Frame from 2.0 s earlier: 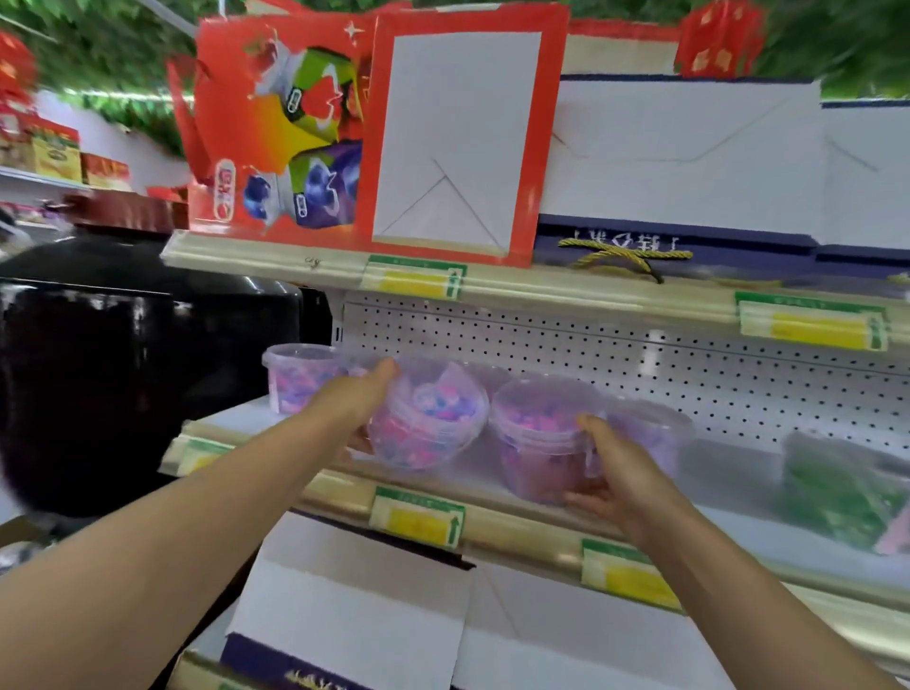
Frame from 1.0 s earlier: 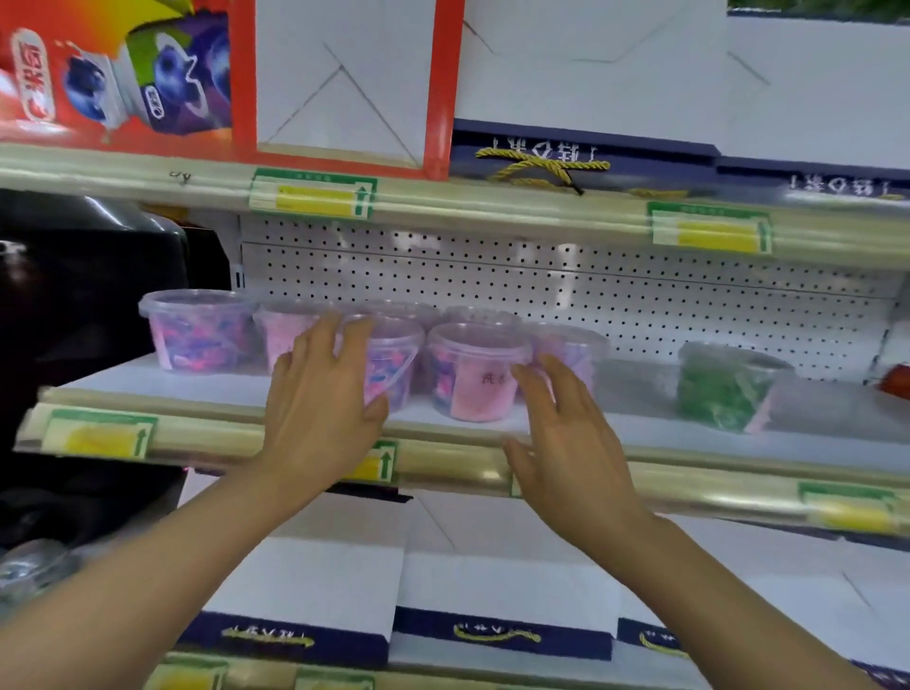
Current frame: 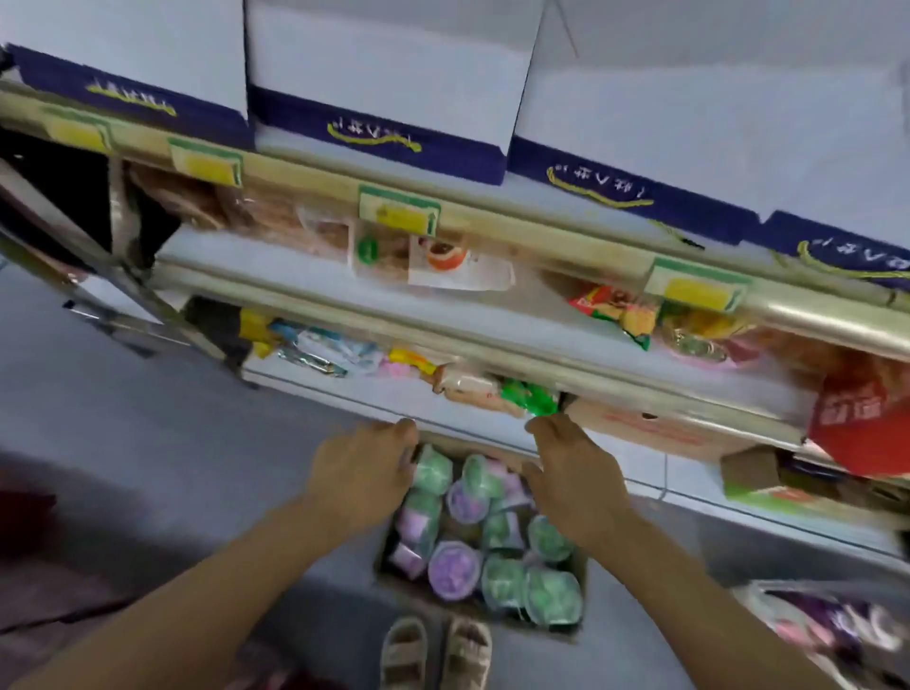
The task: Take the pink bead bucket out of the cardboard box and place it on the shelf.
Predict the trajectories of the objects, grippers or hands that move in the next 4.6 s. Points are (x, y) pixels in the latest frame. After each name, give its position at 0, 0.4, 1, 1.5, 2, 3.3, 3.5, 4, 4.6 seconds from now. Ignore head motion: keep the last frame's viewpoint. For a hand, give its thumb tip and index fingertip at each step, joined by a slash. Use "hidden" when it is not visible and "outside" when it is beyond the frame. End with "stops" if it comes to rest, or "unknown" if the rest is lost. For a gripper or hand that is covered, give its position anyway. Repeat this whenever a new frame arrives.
pink bead bucket: (454, 569) (454, 569) (454, 569) (459, 552) (488, 528) (484, 523) (478, 524) (467, 517) (384, 411)
pink bead bucket: hidden (550, 497) (550, 497) (550, 497) (550, 497) (525, 508) (526, 512) (517, 510) (508, 411)
left hand: (412, 452)/(414, 433) (416, 545)/(419, 525) (423, 557)/(423, 543) (441, 552)/(431, 541) (483, 519)/(477, 514) (472, 514)/(469, 519) (466, 516)/(462, 522) (454, 510)/(449, 511) (348, 406)/(350, 421)
right hand: (522, 451)/(524, 422) (513, 554)/(518, 523) (471, 563)/(481, 548) (473, 548)/(484, 552) (507, 520)/(512, 529) (532, 513)/(538, 497) (526, 526)/(531, 505) (523, 510)/(535, 493) (537, 423)/(536, 420)

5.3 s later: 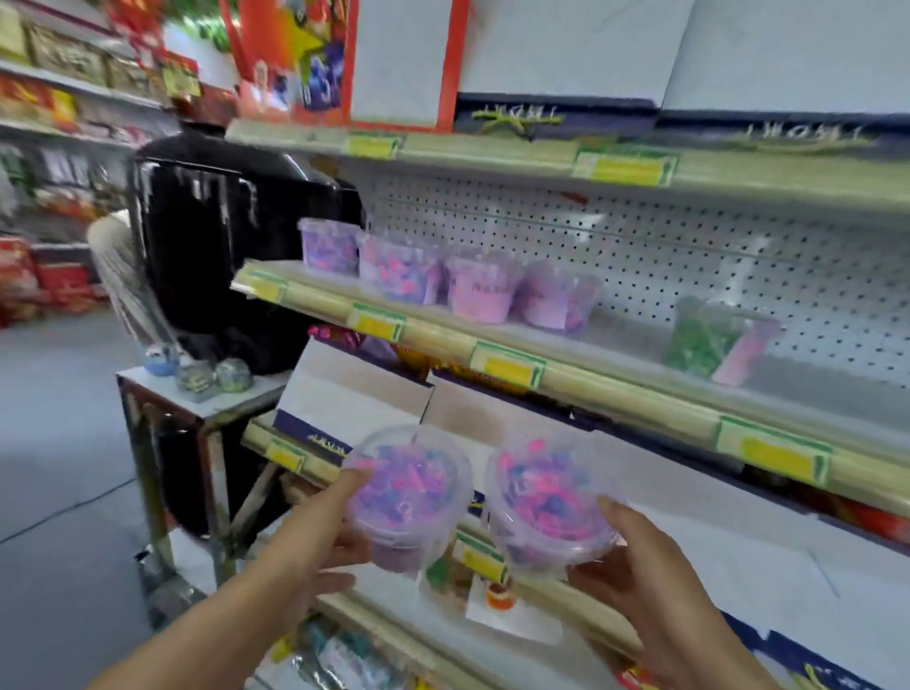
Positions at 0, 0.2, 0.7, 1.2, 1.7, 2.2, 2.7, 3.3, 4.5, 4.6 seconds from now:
pink bead bucket: (407, 495) (381, 426) (331, 282) (334, 255) stops
pink bead bucket: (549, 501) (527, 418) (463, 289) (422, 262) (426, 270) (514, 273) (536, 300) (538, 297) (561, 308) (561, 308)
left hand: (368, 465)/(367, 488) (346, 394)/(356, 433) (297, 241)/(305, 278) (310, 199)/(315, 249) (338, 263)/(317, 222) (374, 276)/(373, 222) (458, 300)/(477, 268) (421, 295)/(449, 271) (545, 467)/(550, 432) (545, 527)/(551, 489)
right hand: (589, 500)/(569, 508) (564, 413)/(546, 424) (488, 273)/(475, 298) (438, 248)/(437, 268) (441, 251)/(445, 274) (537, 250)/(535, 276) (566, 253)/(574, 299) (540, 291)/(570, 276) (589, 496)/(596, 463) (592, 549)/(600, 518)

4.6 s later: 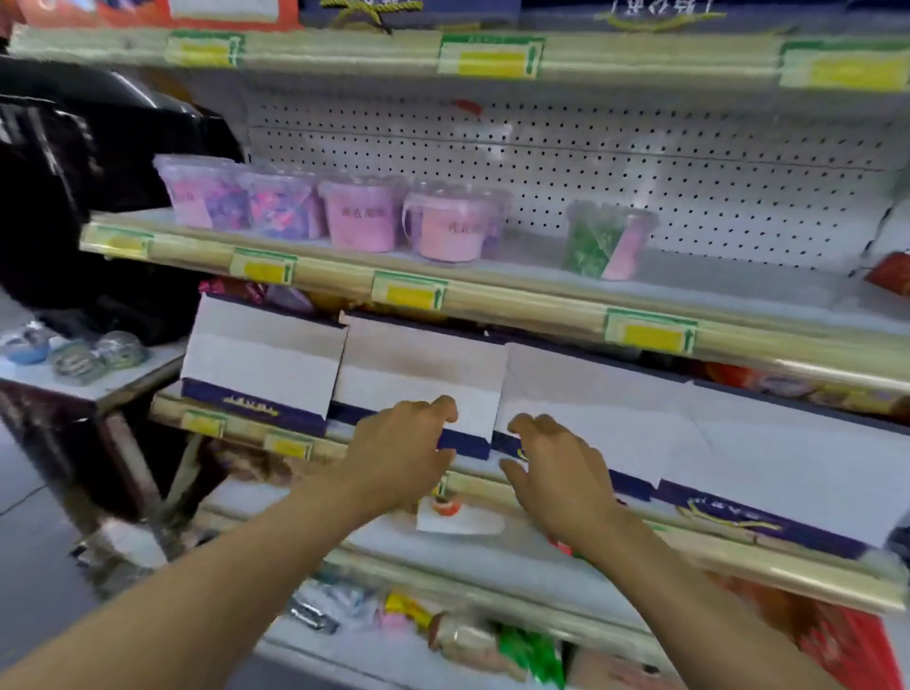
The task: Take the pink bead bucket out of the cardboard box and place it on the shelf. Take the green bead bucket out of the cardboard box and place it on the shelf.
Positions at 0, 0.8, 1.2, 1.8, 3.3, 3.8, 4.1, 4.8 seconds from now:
left hand: (456, 437)/(460, 402) outside outside outside outside outside outside outside
right hand: (500, 447)/(508, 419) outside outside outside outside outside outside outside

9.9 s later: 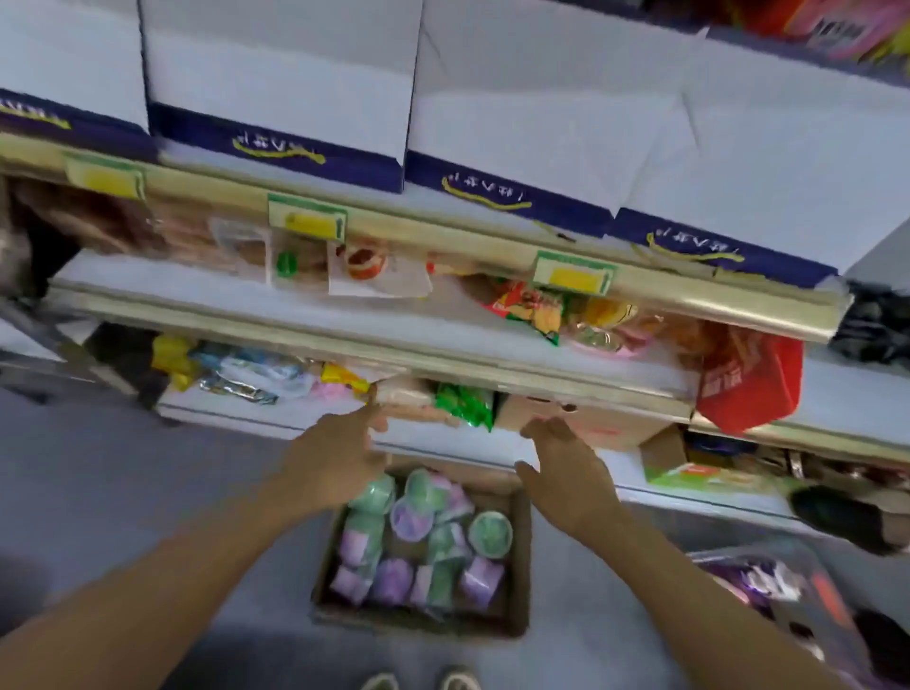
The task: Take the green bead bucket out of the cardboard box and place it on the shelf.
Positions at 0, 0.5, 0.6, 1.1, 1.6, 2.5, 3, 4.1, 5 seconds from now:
green bead bucket: (374, 494) (374, 494) (374, 494) (377, 487) (400, 496) (420, 518) (423, 516) (428, 461) outside
green bead bucket: (425, 491) (425, 491) (425, 491) (423, 493) (443, 495) (466, 526) (470, 526) (501, 483) outside
left hand: (388, 452)/(384, 427) (388, 544)/(381, 527) (387, 536)/(377, 520) (372, 499)/(355, 479) (386, 509)/(391, 491) (423, 524)/(404, 522) (423, 520)/(407, 517) (425, 456)/(409, 453) outside
right hand: (518, 455)/(520, 426) (481, 522)/(484, 522) (466, 518)/(472, 515) (426, 506)/(440, 478) (449, 494)/(466, 487) (477, 524)/(490, 521) (481, 523)/(491, 520) (520, 482)/(521, 479) outside

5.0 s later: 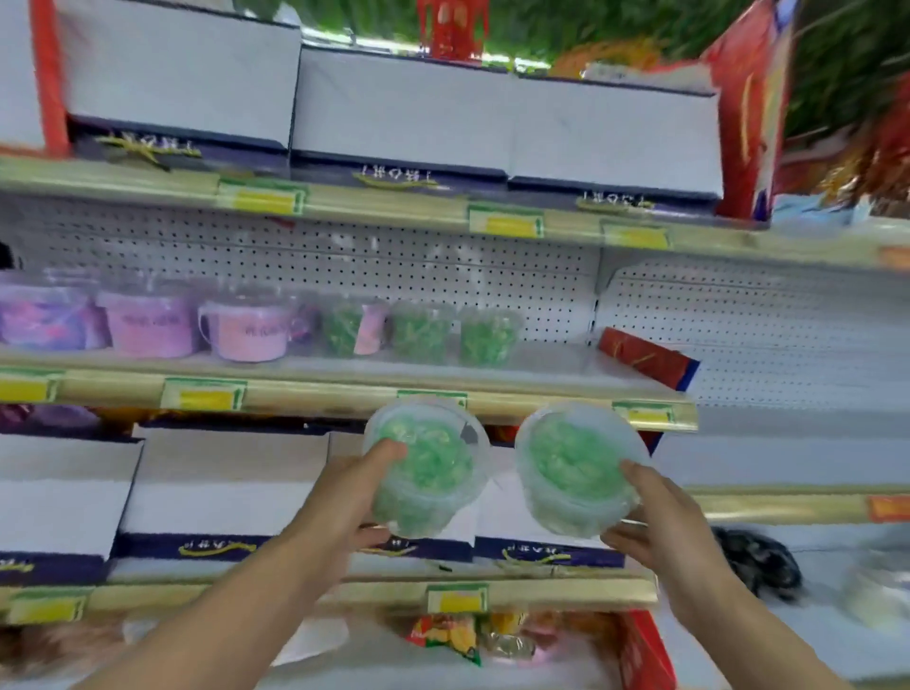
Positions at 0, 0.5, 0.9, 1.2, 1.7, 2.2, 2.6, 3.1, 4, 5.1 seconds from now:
green bead bucket: (424, 464) (554, 347) (559, 352) (569, 351) (560, 343) (553, 343) (553, 343) hidden hidden hidden
green bead bucket: (579, 467) (651, 341) (630, 350) (628, 354) (608, 346) (613, 345) (613, 345) hidden hidden hidden
left hand: (404, 439)/(395, 449) (555, 323)/(545, 338) (567, 315)/(544, 338) (577, 348)/(558, 318) (556, 345)/(548, 321) (563, 385)/(559, 358) (443, 563)/(444, 548) outside outside outside
right hand: (617, 462)/(616, 472) (683, 322)/(677, 343) (657, 321)/(658, 349) (642, 350)/(656, 318) (619, 344)/(633, 325) (610, 377)/(608, 348) (499, 567)/(498, 538) outside outside outside

